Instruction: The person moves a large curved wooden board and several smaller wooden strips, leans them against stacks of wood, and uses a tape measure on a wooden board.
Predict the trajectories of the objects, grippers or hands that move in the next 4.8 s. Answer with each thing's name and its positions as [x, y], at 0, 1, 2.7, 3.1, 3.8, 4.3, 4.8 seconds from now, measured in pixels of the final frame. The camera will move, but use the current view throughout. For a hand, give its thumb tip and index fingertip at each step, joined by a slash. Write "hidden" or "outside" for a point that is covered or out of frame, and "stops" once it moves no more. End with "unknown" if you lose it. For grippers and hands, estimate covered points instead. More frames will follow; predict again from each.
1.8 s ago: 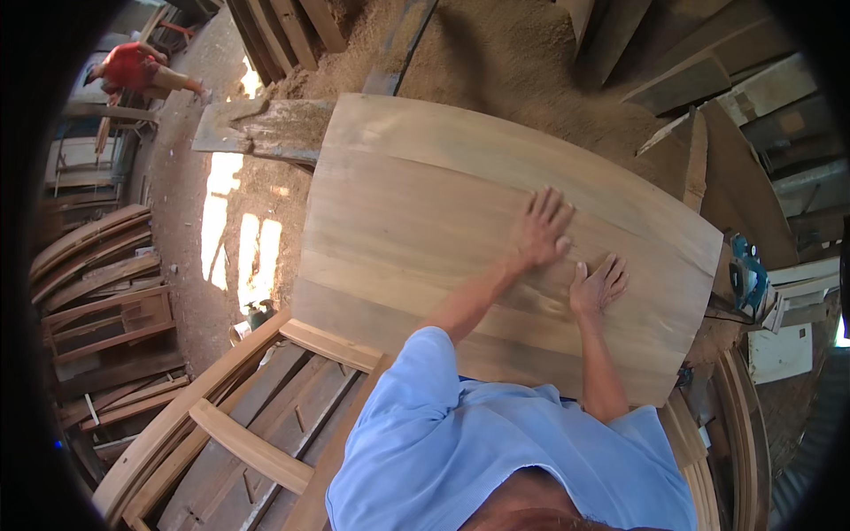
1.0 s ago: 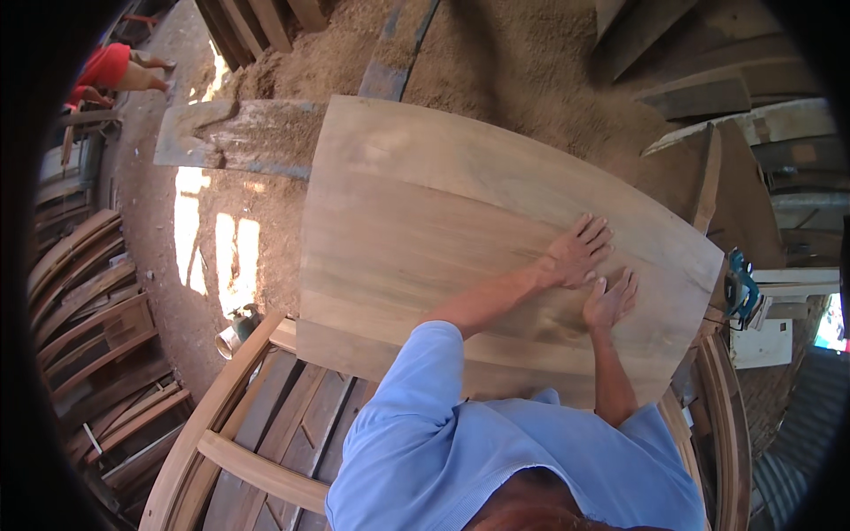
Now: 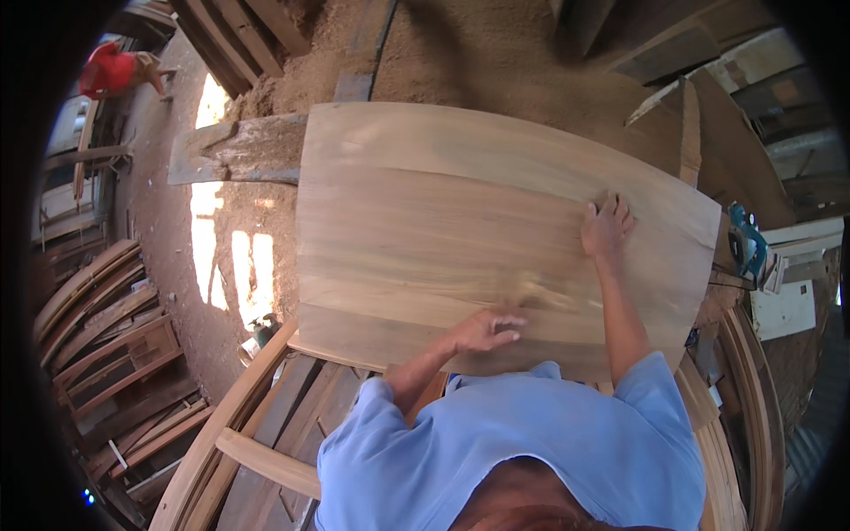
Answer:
large glued wooden panel: [498, 239] [529, 188] [613, 238] [590, 250] [556, 254] [534, 275] [494, 299]
left hand: [515, 334]/[520, 319] [445, 326]/[465, 300] [393, 273]/[418, 203] [398, 237]/[410, 193] [456, 159]/[443, 132] [361, 192]/[372, 176] [324, 182]/[323, 170]
right hand: [590, 208]/[614, 194] [695, 171]/[704, 178] [712, 455]/[713, 446] [679, 428]/[688, 423] [668, 400]/[676, 382] [650, 404]/[655, 387] [637, 515]/[658, 451]

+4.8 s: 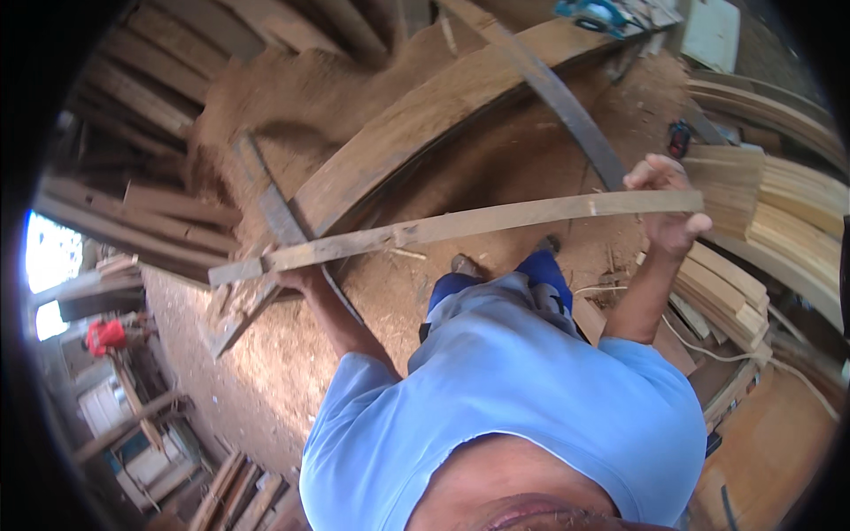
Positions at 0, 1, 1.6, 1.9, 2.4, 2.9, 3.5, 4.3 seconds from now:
large glued wooden panel: [452, 228] [489, 193] [504, 214] [484, 156] [493, 139] [460, 146] [462, 150] [462, 159]
left hand: [278, 247]/[275, 243] [429, 237]/[423, 209] [436, 233]/[428, 209] [363, 217]/[373, 189] [520, 169]/[414, 92] unknown
right hand: [711, 228]/[644, 161] [625, 164]/[604, 130] [624, 161]/[603, 132] [621, 137]/[602, 119] [616, 92]/[596, 85] [612, 115]/[606, 98] [628, 107]/[609, 89] [654, 76]/[628, 65]

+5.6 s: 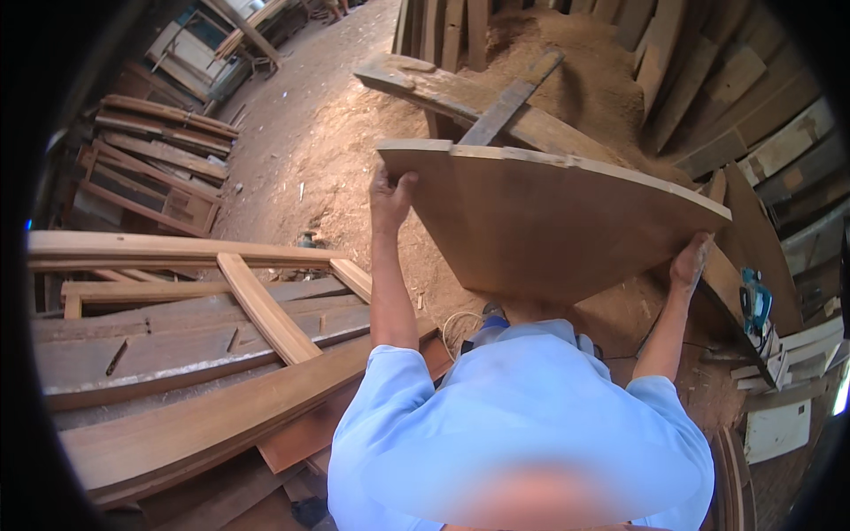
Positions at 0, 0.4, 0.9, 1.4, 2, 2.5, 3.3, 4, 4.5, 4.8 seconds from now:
large glued wooden panel: [538, 226] [538, 224] [546, 274] [527, 349] [531, 339] [560, 323] [565, 284] [532, 275] [473, 247] [405, 242]
left hand: [418, 171]/[409, 157] [410, 189]/[423, 175] [424, 248]/[428, 240] [435, 294]/[433, 284] [431, 292]/[430, 284] [452, 288]/[440, 291] [454, 272]/[423, 269] [372, 254]/[391, 235] [300, 216]/[327, 196] [246, 207]/[265, 192]
right hand: [702, 237]/[700, 224] [713, 247]/[704, 229] [688, 272]/[671, 271] [680, 294]/[665, 298] [677, 291]/[664, 292] [703, 297]/[687, 300] [701, 286]/[684, 291] [632, 282]/[627, 297] [595, 282]/[596, 296] [531, 268]/[533, 277]

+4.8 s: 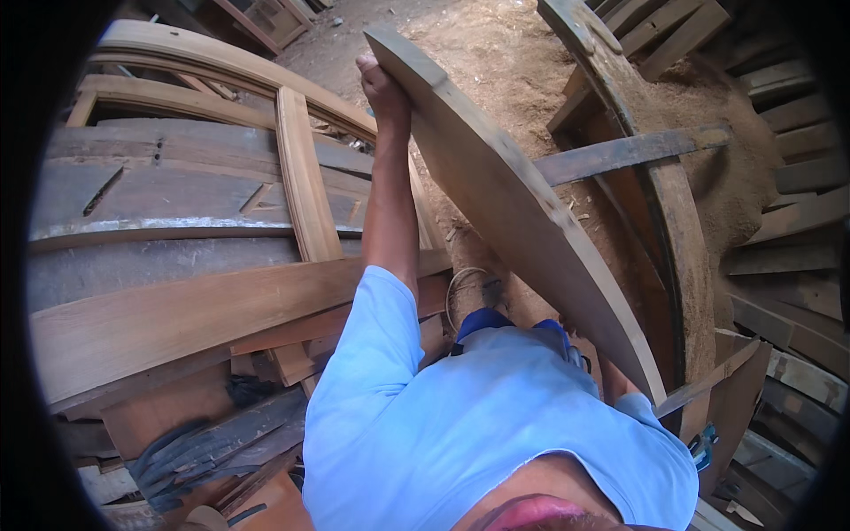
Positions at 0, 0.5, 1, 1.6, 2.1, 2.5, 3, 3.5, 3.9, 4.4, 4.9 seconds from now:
large glued wooden panel: [511, 212] [418, 132] [383, 143] [370, 164] [339, 165] [334, 173] [336, 178] [329, 161] [320, 153] [312, 171] [315, 195]
left hand: [360, 60]/[393, 56] [492, 205]/[424, 146] [357, 181]/[341, 185] [332, 215]/[316, 219] [336, 244]/[316, 236] [347, 256]/[324, 260] [346, 326]/[327, 323] [352, 343]/[350, 363] [349, 319]/[348, 344] [317, 306]/[336, 339] [289, 238]/[272, 270]
right hand: [586, 302]/[582, 313] [466, 209]/[463, 223] [527, 244]/[527, 255] [554, 183]/[552, 194] [486, 149]/[492, 156] [406, 77]/[408, 85] [323, 53]/[320, 64] [311, 54]/[304, 73] [288, 63]/[294, 80] [273, 91]/[284, 95] [278, 107]/[271, 104]

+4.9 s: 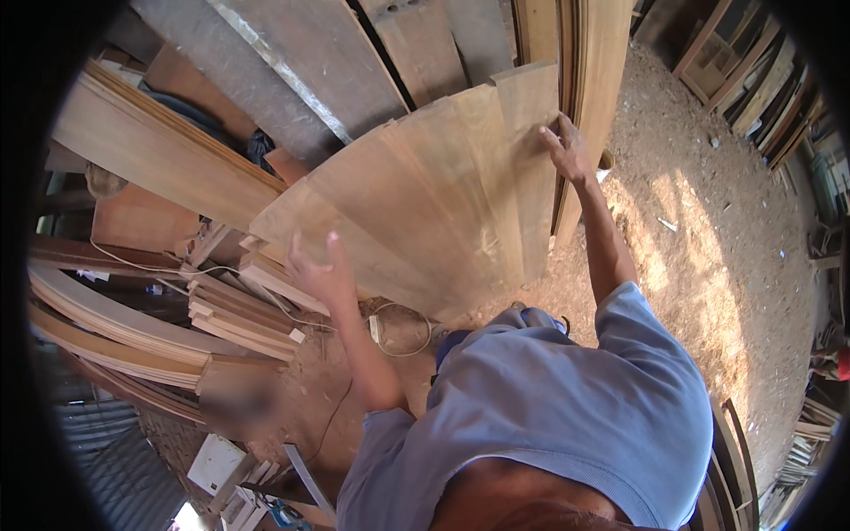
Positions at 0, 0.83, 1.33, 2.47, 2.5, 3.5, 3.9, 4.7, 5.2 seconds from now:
large glued wooden panel: [432, 206] [440, 216] [436, 218] [477, 280] [480, 283] [455, 290] [435, 214] [442, 196] [436, 201]
left hand: [337, 234]/[302, 229] [457, 123]/[438, 104] [456, 123]/[440, 96] [309, 357]/[314, 325] [312, 358]/[316, 330] [321, 337]/[315, 318] [338, 265]/[307, 265] [456, 276]/[420, 257] [399, 260]/[343, 280]
right hand: [542, 130]/[555, 113] [466, 124]/[468, 90] [467, 122]/[472, 92] [630, 122]/[616, 129] [633, 123]/[618, 133] [634, 98]/[628, 116] [541, 41]/[556, 50] [526, 28]/[541, 31] [527, 30]/[538, 34]

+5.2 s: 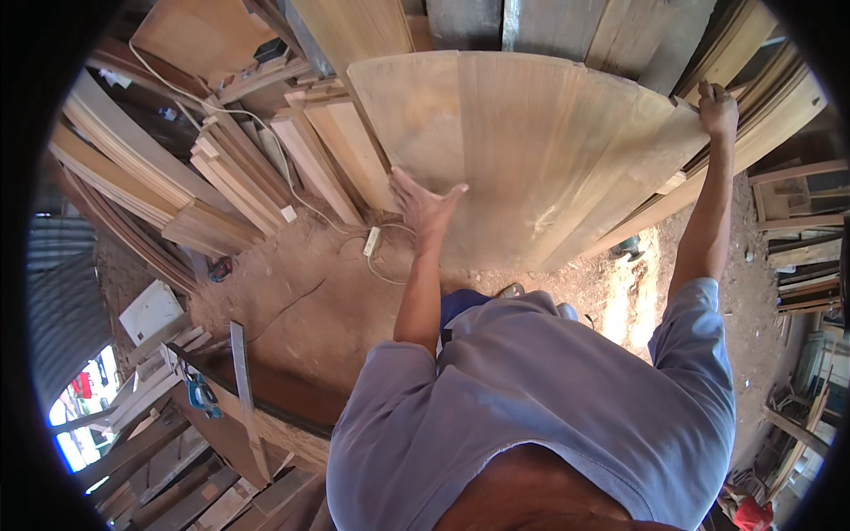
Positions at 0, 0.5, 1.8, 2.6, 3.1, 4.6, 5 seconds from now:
large glued wooden panel: [511, 153] [518, 159] [493, 170] stops
left hand: [463, 188]/[394, 176] [424, 178]/[394, 168] [345, 308]/[349, 303] [159, 457]/[210, 501] [162, 399]/[165, 393] [248, 316]/[234, 312] [271, 334]/[258, 344]
right hand: [702, 79]/[704, 86] [675, 195]/[677, 201] [456, 326]/[461, 329] [441, 303]/[445, 306] [417, 315]/[422, 316] [446, 155]/[463, 167] [438, 170]/[456, 181]

